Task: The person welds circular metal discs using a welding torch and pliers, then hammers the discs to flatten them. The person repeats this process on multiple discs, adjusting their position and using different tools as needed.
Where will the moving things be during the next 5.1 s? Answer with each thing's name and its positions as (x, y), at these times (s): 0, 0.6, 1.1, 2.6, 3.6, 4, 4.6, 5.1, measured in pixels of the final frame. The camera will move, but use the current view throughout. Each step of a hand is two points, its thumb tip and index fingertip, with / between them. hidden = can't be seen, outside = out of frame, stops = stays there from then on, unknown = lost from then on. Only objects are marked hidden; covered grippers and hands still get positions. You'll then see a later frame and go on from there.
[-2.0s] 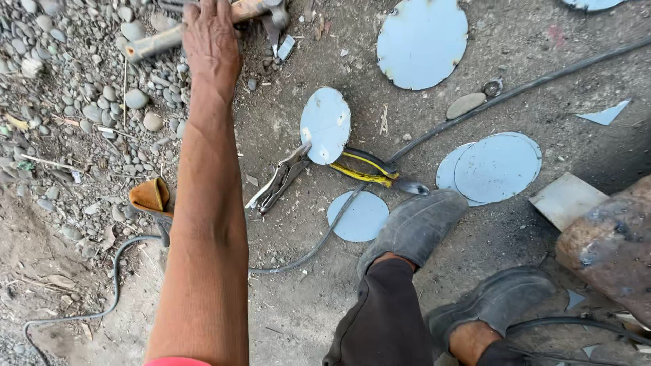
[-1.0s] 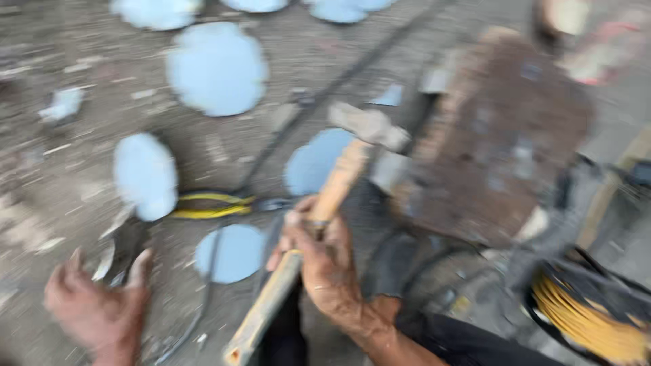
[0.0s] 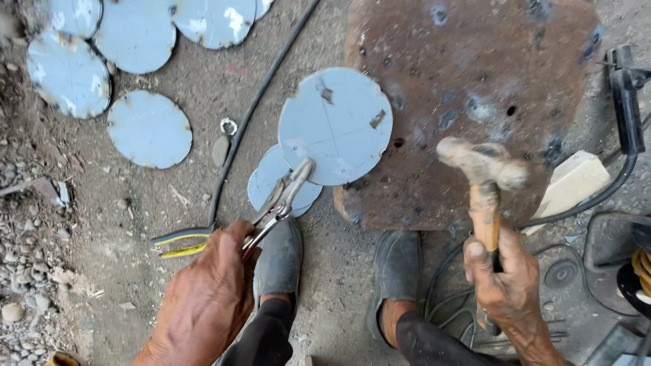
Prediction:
ball-peen hammer with orange handle: (486, 224) (453, 209) (446, 210) (435, 203) (513, 190) stops
silver locking pliers: (277, 208) (288, 220) (292, 240) (295, 241) (351, 251) (414, 227) (427, 245) (482, 267)
stacked pale blue metal discs with scribed cross: (336, 126) (334, 147) (330, 170) (331, 171) (433, 158) (453, 131) (428, 130) (433, 113)
left hand: (248, 259)/(239, 225) (270, 269)/(263, 230) (275, 290)/(266, 249) (280, 291)/(272, 250) (348, 276)/(332, 275) (415, 263)/(400, 253) (430, 279)/(419, 274) (468, 315)/(460, 287)
right hand: (474, 243)/(479, 212) (451, 236)/(462, 201) (450, 235)/(461, 200) (443, 230)/(448, 194) (423, 271)/(399, 256) (407, 259)/(378, 247) (446, 251)/(411, 260) (491, 310)/(455, 249)

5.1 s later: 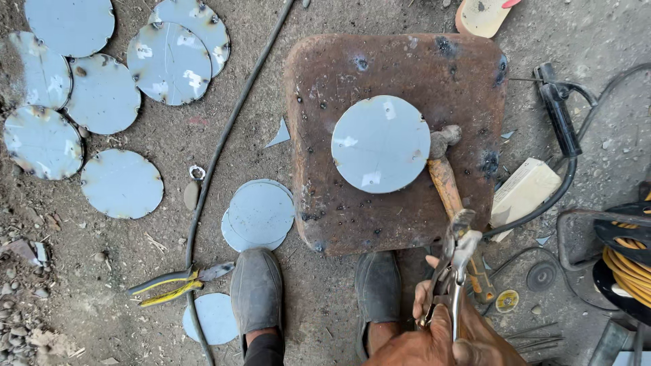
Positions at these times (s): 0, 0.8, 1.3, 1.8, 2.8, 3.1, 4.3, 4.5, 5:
silver locking pliers: (451, 280) (483, 256) (475, 249) (448, 260) (387, 263) (370, 265) (343, 253) (338, 254) (325, 251)
left hand: (446, 329)/(438, 302) (433, 336)/(404, 291) (393, 289)/(369, 263) (359, 267)/(340, 244) (361, 296)/(341, 271) (349, 287)/(336, 260) (344, 307)/(334, 259) (346, 304)/(337, 257) (322, 310)/(321, 268)
right hand: (458, 322)/(428, 264) (504, 278)/(450, 238) (488, 250)/(444, 236) (463, 266)/(427, 247) (395, 276)/(364, 250) (371, 273)/(351, 249) (339, 271)/(338, 255) (337, 272)/(335, 260) (334, 279)/(329, 257)

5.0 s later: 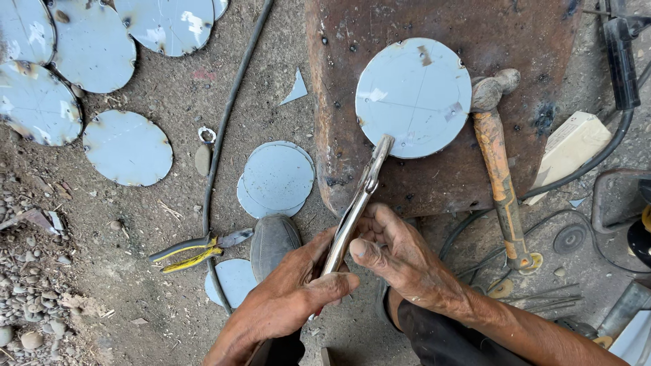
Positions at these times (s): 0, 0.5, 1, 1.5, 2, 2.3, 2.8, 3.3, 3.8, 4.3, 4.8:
silver locking pliers: (351, 219) (346, 215) (345, 216) (347, 214) (347, 219) (358, 225) hidden hidden (554, 269) (321, 148) (401, 139)
stacked pale blue metal discs with scribed cross: (413, 98) (412, 100) (407, 100) (403, 95) (398, 94) (397, 96) (428, 98) (411, 105) (401, 109) (394, 112) (472, 99)
black welding electrode holder: (622, 56) (622, 56) (622, 56) (622, 56) (622, 56) (622, 56) (622, 56) (622, 56) (622, 56) (622, 45) outside
left hand: (352, 281)/(344, 236) (336, 293)/(329, 229) (342, 295)/(329, 228) (338, 292)/(340, 238) (346, 298)/(325, 225) (352, 327)/(347, 283) unknown
right hand: (364, 249)/(352, 224) (344, 251)/(340, 229) (336, 251)/(339, 227) (335, 247)/(337, 229) (334, 244)/(335, 232) (354, 252)/(348, 272) (568, 168)/(549, 170) (483, 188)/(510, 164) (489, 193)/(511, 166) (589, 71)/outside outside

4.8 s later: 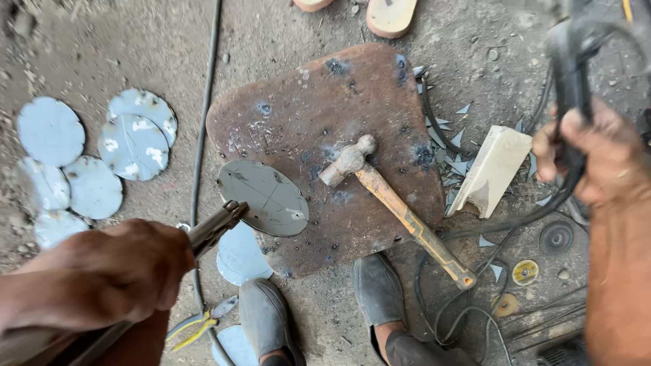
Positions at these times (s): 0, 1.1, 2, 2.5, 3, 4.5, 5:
silver locking pliers: (188, 249) (201, 261) (166, 246) (189, 257) (191, 259) (114, 339) (184, 292)
stacked pale blue metal discs with scribed cross: (263, 198) (272, 205) (253, 200) (267, 202) (266, 203) (210, 252) (266, 211)
black welding electrode holder: (572, 86) (460, 114) (451, 111) (455, 110) (488, 99) hidden (531, 119)
left hand: (140, 327)/(142, 314) (102, 318)/(127, 315) (97, 294)/(61, 287) (73, 318)/(86, 314) (85, 328)/(105, 325) outside/(162, 268) (109, 363)/(151, 330)
right hand: (547, 107)/(544, 103) (459, 154)/(484, 120) (447, 154)/(471, 122) (452, 155)/(468, 122) (478, 146)/(510, 104) (492, 155)/(475, 162) (523, 136)/(539, 101)

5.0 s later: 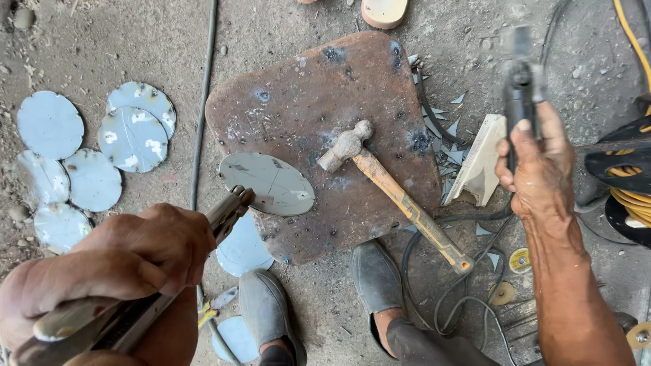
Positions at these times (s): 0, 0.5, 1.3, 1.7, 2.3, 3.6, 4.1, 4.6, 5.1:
silver locking pliers: (188, 259) (190, 256) (63, 311) (162, 283) (219, 247) (144, 287) stops
stacked pale blue metal discs with scribed cross: (267, 184) (266, 184) (138, 239) hidden hidden (212, 240) (211, 235) (210, 234) hidden
black welding electrode holder: (522, 102) (504, 97) (482, 103) (471, 110) (492, 95) (426, 223) (424, 219) (435, 224) (424, 223)
left hand: (119, 318)/(157, 297) (160, 296)/(163, 290) unknown
right hand: (515, 119)/(530, 86) (494, 140)/(521, 103) (473, 146)/(499, 115) (465, 153)/(489, 115) (475, 145)/(510, 109) (440, 272)/(451, 228) (439, 272)/(448, 227) (443, 276)/(456, 233) (442, 275)/(453, 231)

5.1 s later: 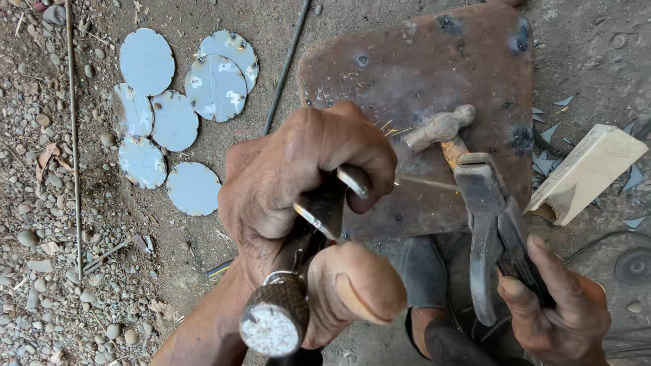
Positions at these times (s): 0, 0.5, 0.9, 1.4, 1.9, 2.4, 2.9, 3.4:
silver locking pliers: (315, 219) (319, 219) (321, 217) (318, 217) (320, 218) (323, 214) (324, 217) (295, 210)
black welding electrode holder: (500, 229) (530, 238) (508, 235) (501, 231) (518, 243) (502, 241) (545, 262) (567, 259)
right hand: (509, 287)/(536, 244) (526, 292)/(562, 256) (510, 290)/(538, 249) (513, 289)/(540, 249) (520, 296)/(554, 266) (506, 290)/(535, 256) (527, 295)/(557, 264) (545, 307)/(571, 275)

